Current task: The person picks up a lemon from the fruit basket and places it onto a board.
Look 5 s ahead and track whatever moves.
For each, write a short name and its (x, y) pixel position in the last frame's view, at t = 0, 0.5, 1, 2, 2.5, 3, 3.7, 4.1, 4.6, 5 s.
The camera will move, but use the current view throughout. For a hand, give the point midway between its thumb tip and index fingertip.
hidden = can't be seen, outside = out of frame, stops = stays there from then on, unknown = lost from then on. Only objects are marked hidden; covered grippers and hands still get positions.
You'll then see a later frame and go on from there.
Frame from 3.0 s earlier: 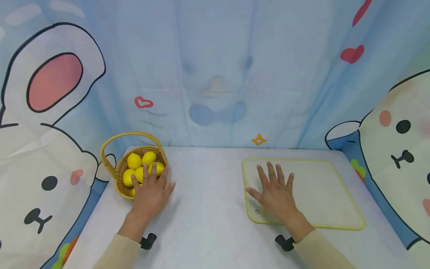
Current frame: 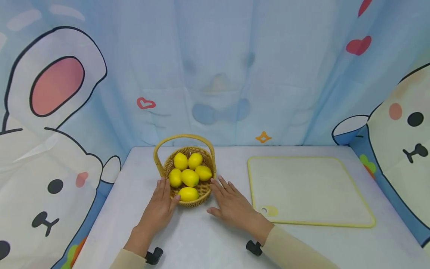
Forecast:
wicker basket with handle: (189, 177) (209, 183) stops
yellow lemon: (190, 178) (190, 178) (190, 178) (211, 185) (208, 184) (207, 186) (209, 182) (210, 180) (220, 180) (235, 176)
left hand: (187, 186) (207, 196) (209, 195) unknown
right hand: (221, 195) (244, 205) (236, 189) (220, 180) (217, 182) (215, 184) (216, 181) (219, 177) (228, 179) (244, 176)

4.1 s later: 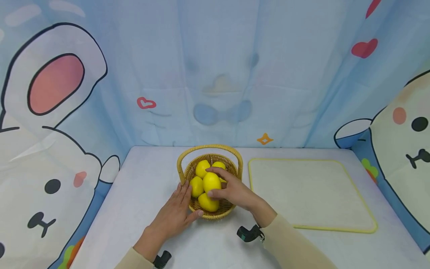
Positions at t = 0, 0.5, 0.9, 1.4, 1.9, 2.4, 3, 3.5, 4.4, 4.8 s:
yellow lemon: (212, 183) (221, 183) (237, 180) (271, 164) (273, 168) (269, 173) stops
right hand: (219, 179) (228, 181) (245, 179) (278, 161) (279, 164) (276, 168) (274, 169) (276, 168) stops

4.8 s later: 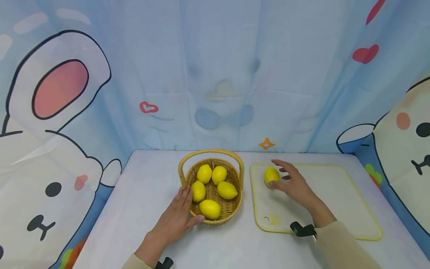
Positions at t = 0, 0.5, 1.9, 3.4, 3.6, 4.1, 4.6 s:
yellow lemon: (227, 191) (227, 191) (222, 198) (213, 193) (212, 189) (211, 181) (215, 182)
right hand: (280, 171) (264, 178) (225, 183) (222, 192) (220, 187) (220, 179) (224, 180)

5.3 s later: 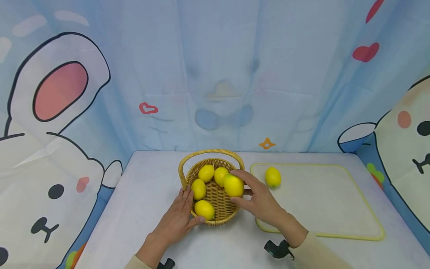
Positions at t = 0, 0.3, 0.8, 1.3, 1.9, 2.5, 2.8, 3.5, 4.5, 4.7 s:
yellow lemon: (234, 186) (246, 182) (287, 166) (298, 166) (298, 174) (296, 177) (297, 177) stops
right hand: (242, 184) (256, 182) (294, 166) (305, 163) (304, 170) (302, 174) (302, 174) stops

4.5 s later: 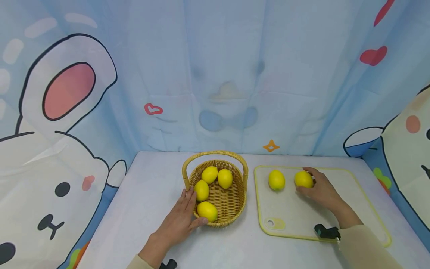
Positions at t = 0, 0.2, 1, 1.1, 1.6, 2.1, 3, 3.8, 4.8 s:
yellow lemon: (208, 211) (208, 211) (208, 211) (208, 211) (208, 211) (208, 211) (206, 209) (208, 198) (223, 188)
right hand: (309, 177) (309, 177) (301, 168) (296, 168) (256, 181) (222, 192) (215, 207) (216, 195) (231, 185)

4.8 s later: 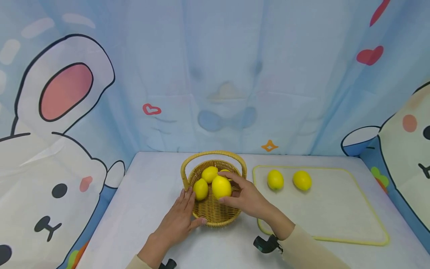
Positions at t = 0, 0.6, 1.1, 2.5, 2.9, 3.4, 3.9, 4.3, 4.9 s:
yellow lemon: (222, 188) (247, 184) (289, 171) (329, 180) stops
right hand: (230, 185) (256, 181) (297, 169) (335, 174) (334, 174) (334, 174) (334, 174) (333, 174) (335, 171)

